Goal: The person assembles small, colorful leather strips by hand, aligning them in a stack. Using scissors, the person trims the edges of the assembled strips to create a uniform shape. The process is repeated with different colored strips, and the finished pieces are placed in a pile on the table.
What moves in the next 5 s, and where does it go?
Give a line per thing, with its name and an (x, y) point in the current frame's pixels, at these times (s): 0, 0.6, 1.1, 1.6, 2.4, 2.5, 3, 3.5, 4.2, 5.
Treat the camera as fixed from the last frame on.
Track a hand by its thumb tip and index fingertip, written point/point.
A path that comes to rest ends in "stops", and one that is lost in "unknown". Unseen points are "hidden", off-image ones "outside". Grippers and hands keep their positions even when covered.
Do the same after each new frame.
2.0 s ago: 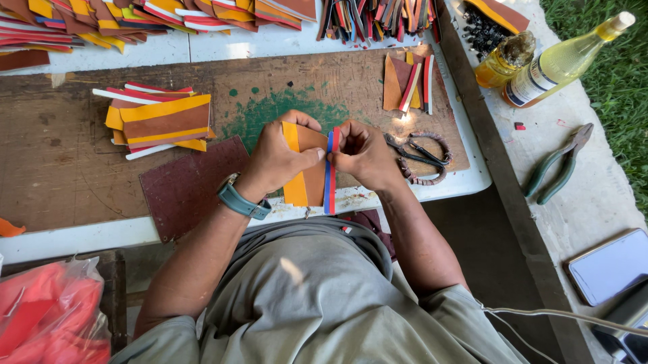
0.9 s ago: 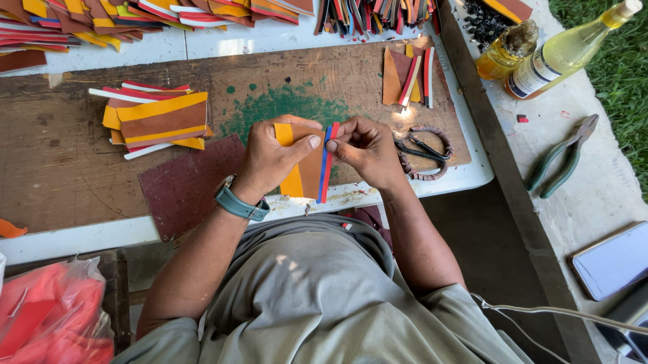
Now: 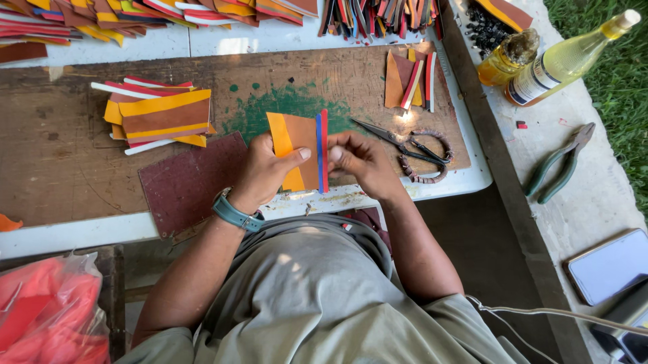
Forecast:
brown and yellow leather piece with blue-red strip: (301, 150) (312, 150) (312, 150) (311, 150) (308, 142) (303, 135) (314, 130) (312, 125) (316, 153) (316, 178)
left hand: (308, 153)/(310, 140) (321, 162)/(315, 133) (320, 162)/(311, 129) (322, 161)/(311, 129) (318, 150)/(306, 126) (314, 150)/(306, 125) (318, 172)/(313, 128) (319, 167)/(301, 131) (323, 159)/(323, 141) (320, 161)/(311, 136)
right hand: (333, 153)/(326, 148) (337, 160)/(337, 158) (334, 167)/(336, 161) (335, 164)/(335, 152) (323, 157)/(330, 149) (330, 164)/(328, 153) (337, 170)/(338, 162) (333, 169)/(335, 156) (331, 151)/(338, 156) (344, 157)/(340, 159)

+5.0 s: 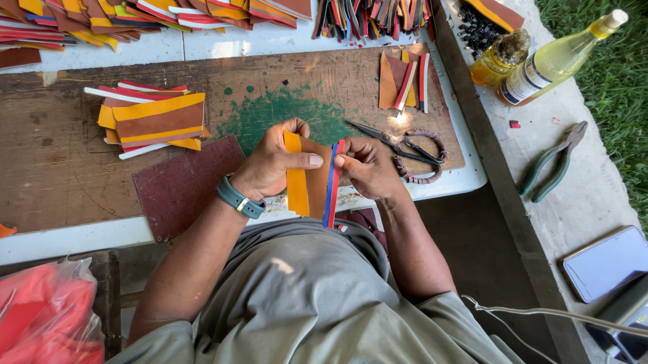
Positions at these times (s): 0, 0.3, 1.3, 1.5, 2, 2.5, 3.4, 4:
brown and yellow leather piece with blue-red strip: (312, 179) (313, 171) (328, 183) (329, 187) (307, 150) (332, 141) (328, 141) (318, 118)
scissors with wrapped handles: (403, 150) (403, 150) (403, 150) (403, 150) (394, 166) (362, 179) (368, 158) (401, 141)
left hand: (316, 162)/(307, 137) (322, 150)/(308, 131) (300, 143)/(327, 153) (328, 179)/(334, 167) (317, 125)/(316, 128) (349, 112)/(347, 108) (350, 108)/(344, 109) (297, 116)/(285, 90)
right hand: (339, 158)/(336, 160) (333, 150)/(340, 156) (336, 164)/(332, 158) (355, 168)/(347, 153) (401, 191)/(402, 172) (350, 180)/(347, 178) (348, 155)/(351, 171) (412, 161)/(419, 145)

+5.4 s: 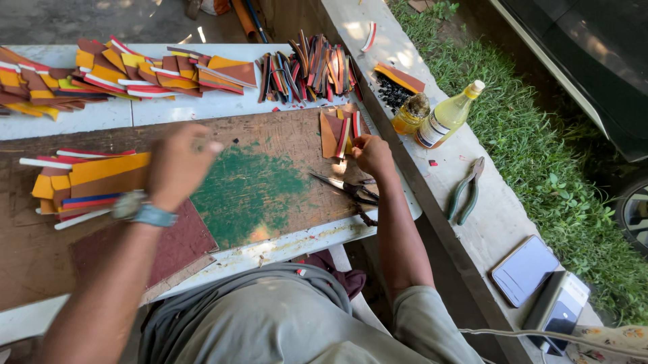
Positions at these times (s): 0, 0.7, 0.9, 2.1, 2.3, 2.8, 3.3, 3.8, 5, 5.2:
brown and yellow leather piece with cream-red strip: (333, 135) (322, 128) (291, 183) (229, 211) (230, 206) (232, 202) (233, 202) (238, 199) (251, 216) (247, 217)
left hand: (216, 148)/(206, 134) (310, 134)/(311, 128) (273, 172)/(280, 155) (241, 192)/(238, 173) (239, 187)/(235, 171) (240, 211)/(237, 198) (246, 205)/(247, 194) (249, 200)/(240, 183) (262, 196)/(262, 181) (259, 194)/(256, 175)
right hand: (354, 150)/(355, 144) (354, 156)/(347, 144) (328, 155)/(319, 157) (269, 192)/(257, 191) (260, 215)/(258, 208) (268, 208)/(266, 208) (270, 204)/(266, 205) (264, 203)/(273, 208) (280, 198)/(280, 198) (276, 197)/(277, 198)

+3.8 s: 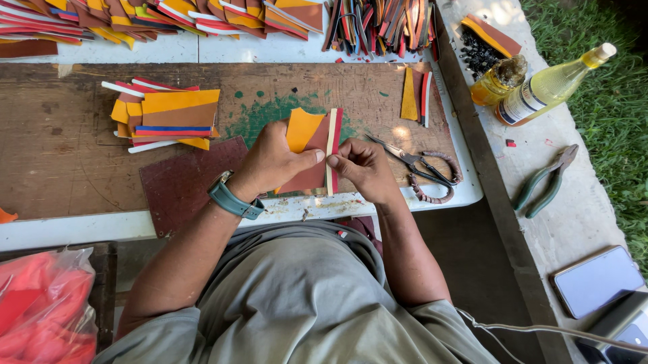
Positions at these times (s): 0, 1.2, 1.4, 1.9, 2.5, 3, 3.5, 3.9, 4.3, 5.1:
brown and yellow leather piece with cream-red strip: (311, 152) (320, 172) (317, 173) (314, 185) (317, 189) (325, 133) (333, 131) (337, 130) (332, 127) (331, 128)
left hand: (322, 155)/(313, 135) (333, 152)/(334, 136) (331, 150)/(330, 129) (331, 152)/(331, 149) (333, 151)/(332, 151) (326, 157)/(331, 144) (333, 159)/(333, 136) (335, 157)/(329, 135) (334, 156)/(327, 131) (331, 163)/(322, 131)
right hand: (332, 160)/(339, 167) (349, 157)/(348, 157) (346, 156)/(346, 157) (347, 156)/(346, 148) (338, 152)/(345, 150) (349, 157)/(349, 147) (350, 161)/(349, 149) (347, 159)/(349, 149) (345, 167)/(345, 158) (344, 166)/(347, 162)

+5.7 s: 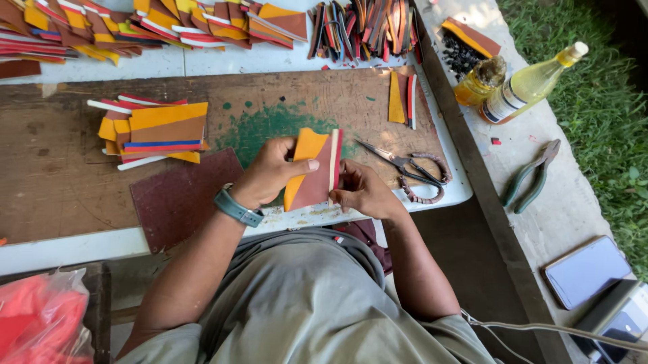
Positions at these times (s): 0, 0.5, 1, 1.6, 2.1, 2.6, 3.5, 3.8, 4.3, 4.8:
scissors with wrapped handles: (408, 168) (408, 168) (408, 168) (410, 170) (451, 162) (348, 193) (340, 172) (340, 170) (338, 166) (400, 151)
brown and yellow leather piece with cream-red strip: (314, 169) (310, 176) (301, 196) (269, 158) (297, 152) (303, 156) (301, 152) (302, 151) (301, 147) (189, 122)
left hand: (317, 166)/(317, 158) (315, 162)/(314, 151) (309, 160)/(310, 157) (277, 154)/(295, 130) (306, 137)/(307, 126) (325, 126)/(325, 89) (322, 121)/(322, 72) (321, 120)/(321, 73) (320, 116)/(321, 70) (208, 96)/(216, 87)
right hand: (333, 195)/(329, 179) (328, 163)/(335, 168) (314, 160)/(324, 165) (433, 183)/(422, 165) (433, 188)/(426, 163) (321, 194)/(328, 198) (322, 177)/(320, 170) (317, 169)/(319, 178) (319, 170)/(322, 179) (400, 160)/(403, 156)

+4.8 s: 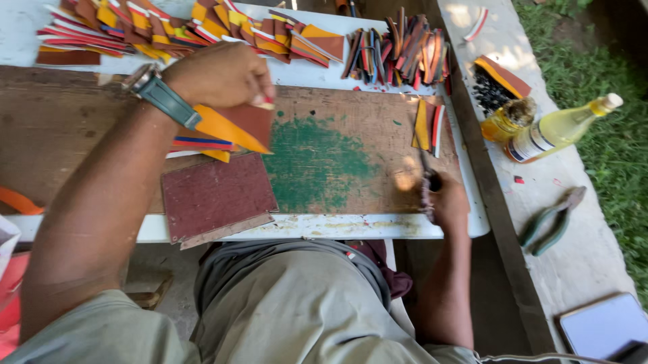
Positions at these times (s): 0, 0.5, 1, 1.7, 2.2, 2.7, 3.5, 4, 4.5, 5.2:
scissors with wrapped handles: (426, 177) (447, 191) (455, 196) stops
brown and yellow leather piece with cream-red strip: (239, 125) (216, 135) (201, 134) stops
brown and yellow leather piece with white-red strip: (427, 125) (427, 125) (368, 125) (346, 170) (334, 173) (332, 168) (327, 156) (325, 169) (324, 175) (317, 186)
left hand: (259, 105)/(267, 98) (230, 115)/(235, 105) (273, 128)/(268, 118) (352, 174)/(358, 163) (338, 181)/(340, 169) (340, 190)/(339, 162) (335, 179)/(331, 153) (333, 182)/(338, 157) (337, 185)/(341, 158) (333, 179)/(327, 167)
right hand: (426, 186)/(429, 182) (459, 194)/(475, 180) (385, 140)/(390, 126) (368, 178)/(379, 132) (356, 179)/(352, 168) (350, 174)/(349, 168) (354, 183)/(345, 176) (356, 184)/(350, 188) (350, 190)/(347, 193) (338, 194)/(347, 202)

